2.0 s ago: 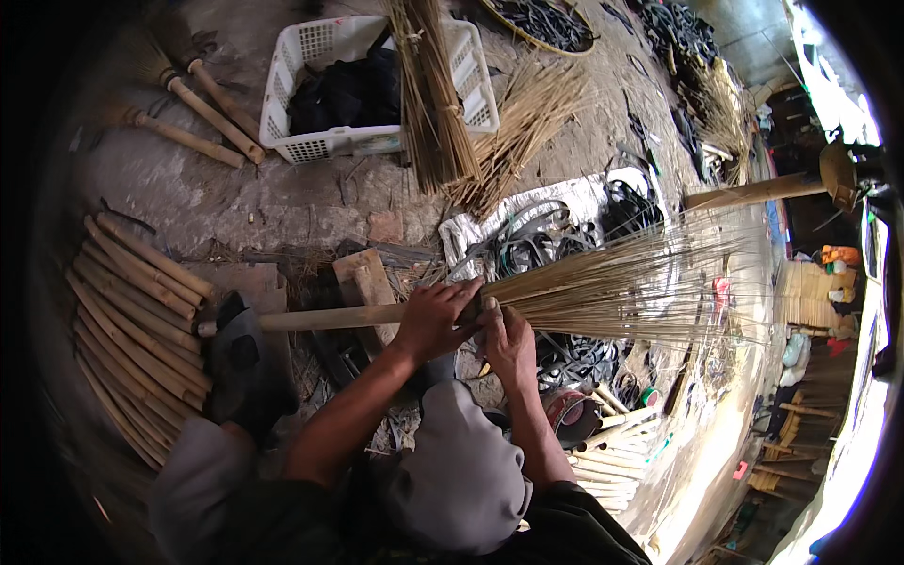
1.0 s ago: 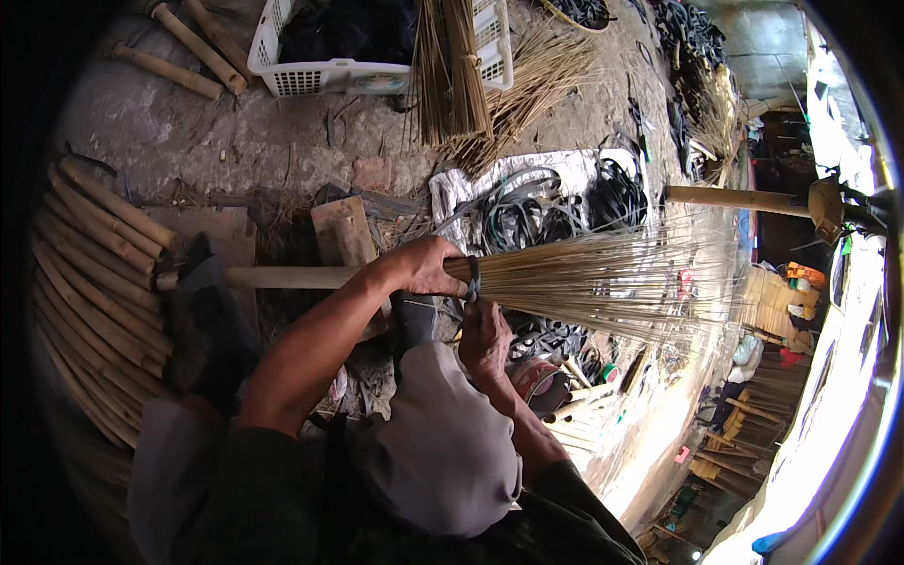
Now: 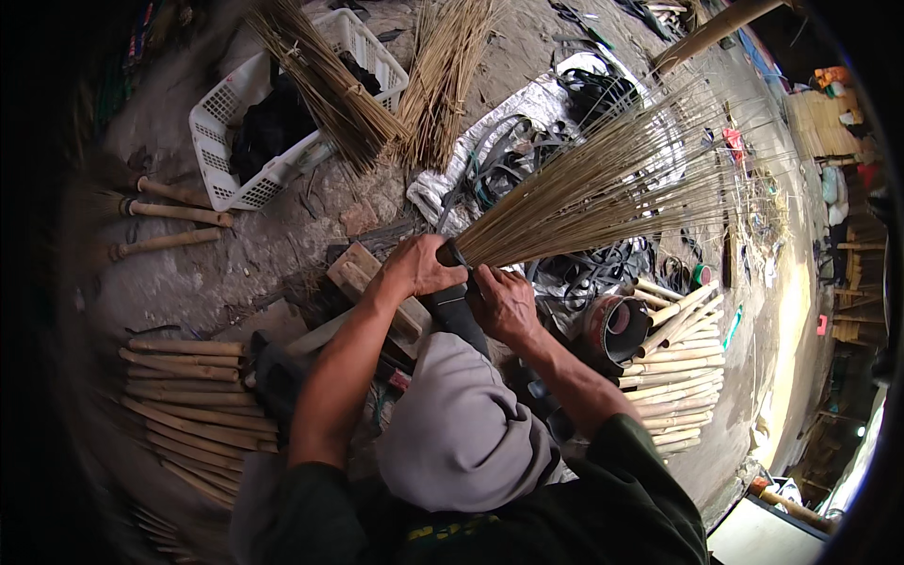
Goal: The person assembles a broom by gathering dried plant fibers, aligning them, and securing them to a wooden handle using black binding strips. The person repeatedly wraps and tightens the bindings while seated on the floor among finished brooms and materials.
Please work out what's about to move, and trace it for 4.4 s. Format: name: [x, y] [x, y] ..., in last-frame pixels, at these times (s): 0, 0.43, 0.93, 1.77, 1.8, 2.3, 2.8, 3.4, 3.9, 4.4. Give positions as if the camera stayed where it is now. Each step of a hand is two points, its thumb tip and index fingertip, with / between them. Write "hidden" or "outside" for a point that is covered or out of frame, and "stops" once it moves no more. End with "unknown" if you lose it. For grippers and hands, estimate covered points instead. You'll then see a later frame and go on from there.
full fiber broom with bamboo handle: [452, 254] [444, 260] [442, 215] [139, 350] [144, 360] [176, 365] [186, 372] [178, 383] [126, 425] [213, 389]
machete with red handle: hidden hidden hidden [393, 527] [393, 527] [393, 527] [393, 527] [393, 527] [393, 527] [377, 347]
left hand: [463, 275]/[450, 255] [453, 277]/[453, 264] [473, 230]/[452, 199] unknown
right hand: [473, 294]/[479, 280] [465, 328]/[460, 309] [477, 326]/[479, 309] [190, 397]/[174, 348] [195, 407]/[178, 364] [203, 394]/[183, 342] [218, 407]/[206, 328] [255, 423]/[262, 410] [196, 427]/[178, 377] [409, 379]/[419, 350]

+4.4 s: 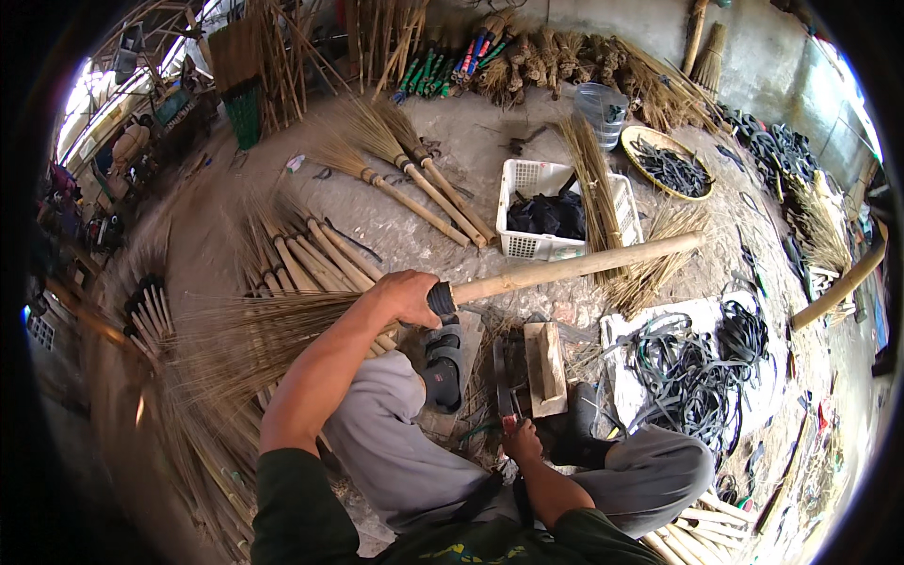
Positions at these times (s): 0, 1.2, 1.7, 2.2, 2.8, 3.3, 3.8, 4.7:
full fiber broom with bamboo handle: [431, 298] [434, 308] [435, 309] [431, 311] [431, 306] [415, 308] [346, 286] [393, 176]
machete with red handle: [504, 398] [467, 377] [458, 354] [455, 350] [468, 338] [501, 394] [491, 414] [491, 414]
left hand: [433, 326]/[429, 296] [419, 330]/[416, 308] [420, 330]/[425, 304] [425, 333]/[425, 303] [423, 325]/[428, 289] [425, 333]/[438, 292] [335, 313]/[359, 283] [414, 366]/[410, 361]
right hand: [503, 436]/[525, 425] [458, 383]/[470, 376] [458, 386]/[467, 358] [443, 393]/[461, 352] [457, 387]/[467, 347] [500, 435]/[515, 425] [560, 348]/[578, 317] [473, 246]/[467, 224]

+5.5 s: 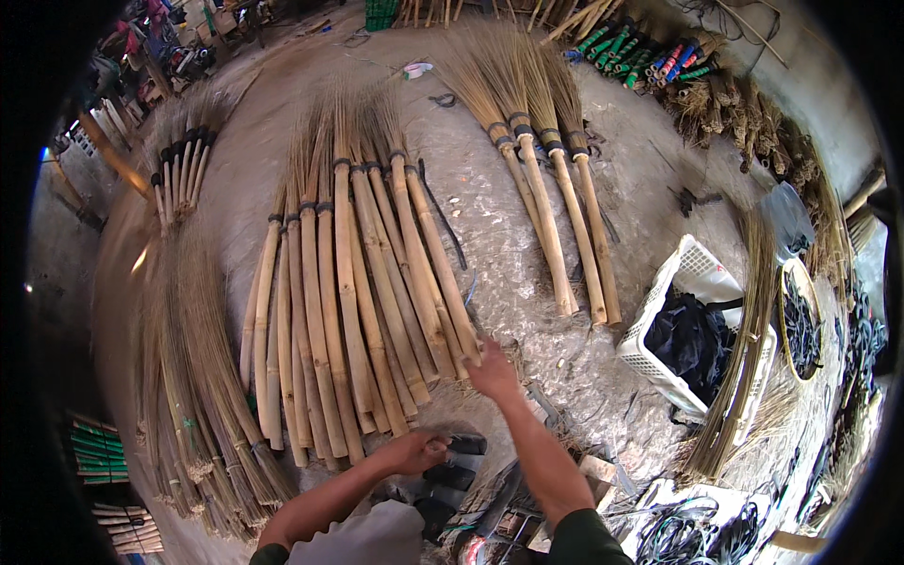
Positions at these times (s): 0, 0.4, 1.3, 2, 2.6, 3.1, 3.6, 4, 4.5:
thin fiber broom with bamboo handle: [410, 177] [428, 186] [584, 459] [561, 505] stops
short black rubber strip: hidden hidden hidden hidden [571, 549] outside [580, 562] outside hidden
black binding strip: hidden hidden [574, 477] [523, 500] stops
left hand: [447, 457]/[445, 443] [471, 455]/[469, 447] [571, 451]/[556, 427] [488, 528]/[491, 520] [527, 526]/[522, 522] [599, 549]/[594, 546] [567, 558]/[569, 547] [554, 557]/[547, 550] [551, 443]/[564, 424]
right hand: [464, 360]/[482, 336] [480, 336]/[482, 343] [706, 557]/[727, 539] outside [564, 556]/[571, 557] outside outside outside [646, 519]/[653, 515]

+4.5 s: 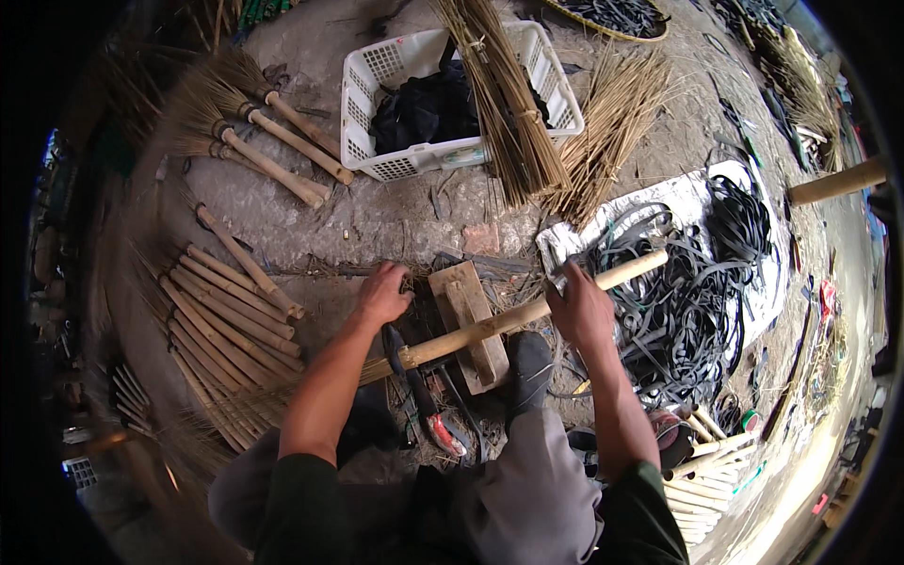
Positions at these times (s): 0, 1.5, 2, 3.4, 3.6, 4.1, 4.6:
long black rubber strip: hidden hidden [626, 363] [815, 346] [830, 357] [822, 368] [713, 353]
left hand: [408, 294]/[404, 272] [394, 291]/[389, 273] [418, 308]/[416, 286] [444, 325]/[445, 304] [440, 324]/[439, 306] [441, 328]/[438, 305] [419, 326]/[415, 309]
right hand: [548, 286]/[559, 275] [759, 411]/[770, 398] [623, 366]/[626, 358] [841, 346]/[845, 324] [869, 345]/[877, 321] [854, 341]/[861, 318] [708, 346]/[706, 341]

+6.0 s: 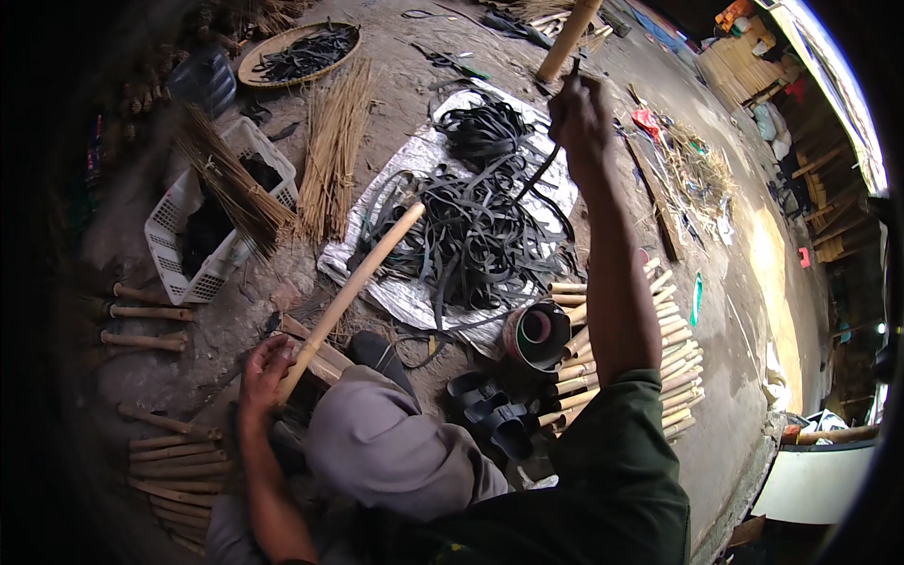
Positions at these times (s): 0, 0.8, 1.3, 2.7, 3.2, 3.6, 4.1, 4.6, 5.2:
thin fiber broom with bamboo handle: [299, 364] [299, 364] [299, 364] [290, 390] [290, 387] [291, 399] stops
long black rubber strip: [548, 162] [544, 274] [542, 208] [466, 184] hidden hidden hidden hidden hidden
black binding strip: hidden hidden hidden [287, 405] [286, 403] [293, 408] [290, 412] [270, 426] [293, 405]
left hand: [284, 351]/[284, 338] [266, 379]/[265, 373] [278, 365]/[277, 356] [297, 418]/[281, 405] [289, 414]/[273, 405] [288, 426]/[263, 408] [288, 426]/[271, 409] [287, 423]/[270, 403] [295, 421]/[269, 404]
right hand: [569, 79]/[561, 78] [545, 282]/[548, 268] [542, 217]/[540, 222] [535, 134]/[506, 121] [301, 405]/[300, 408] [303, 414]/[299, 413] [291, 408]/[285, 407] [289, 432]/[294, 444] [272, 400]/[281, 397]

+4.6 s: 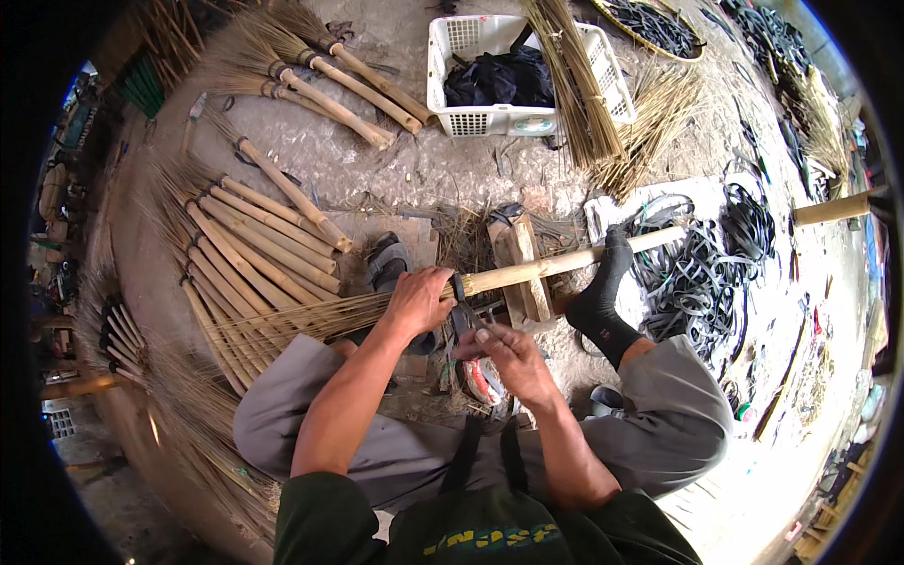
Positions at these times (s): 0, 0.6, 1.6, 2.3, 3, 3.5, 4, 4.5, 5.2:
black binding strip: [459, 304] [456, 289] [476, 294] [460, 296] [462, 280] [456, 277] [460, 290] [455, 285] [455, 282]
left hand: [450, 304]/[449, 273] [462, 309]/[448, 273] [463, 307]/[443, 296] [451, 316]/[441, 307] [446, 301]/[440, 279] [457, 308]/[446, 275] [450, 314]/[443, 308] [444, 300]/[438, 287] [437, 286]/[436, 265]
right hand: [479, 326]/[466, 337] [438, 267]/[452, 272] [477, 314]/[489, 293] [466, 311]/[463, 298] [462, 264]/[450, 272] [464, 234]/[461, 234] [462, 307]/[463, 311] [460, 301]/[460, 313] [457, 300]/[456, 311]

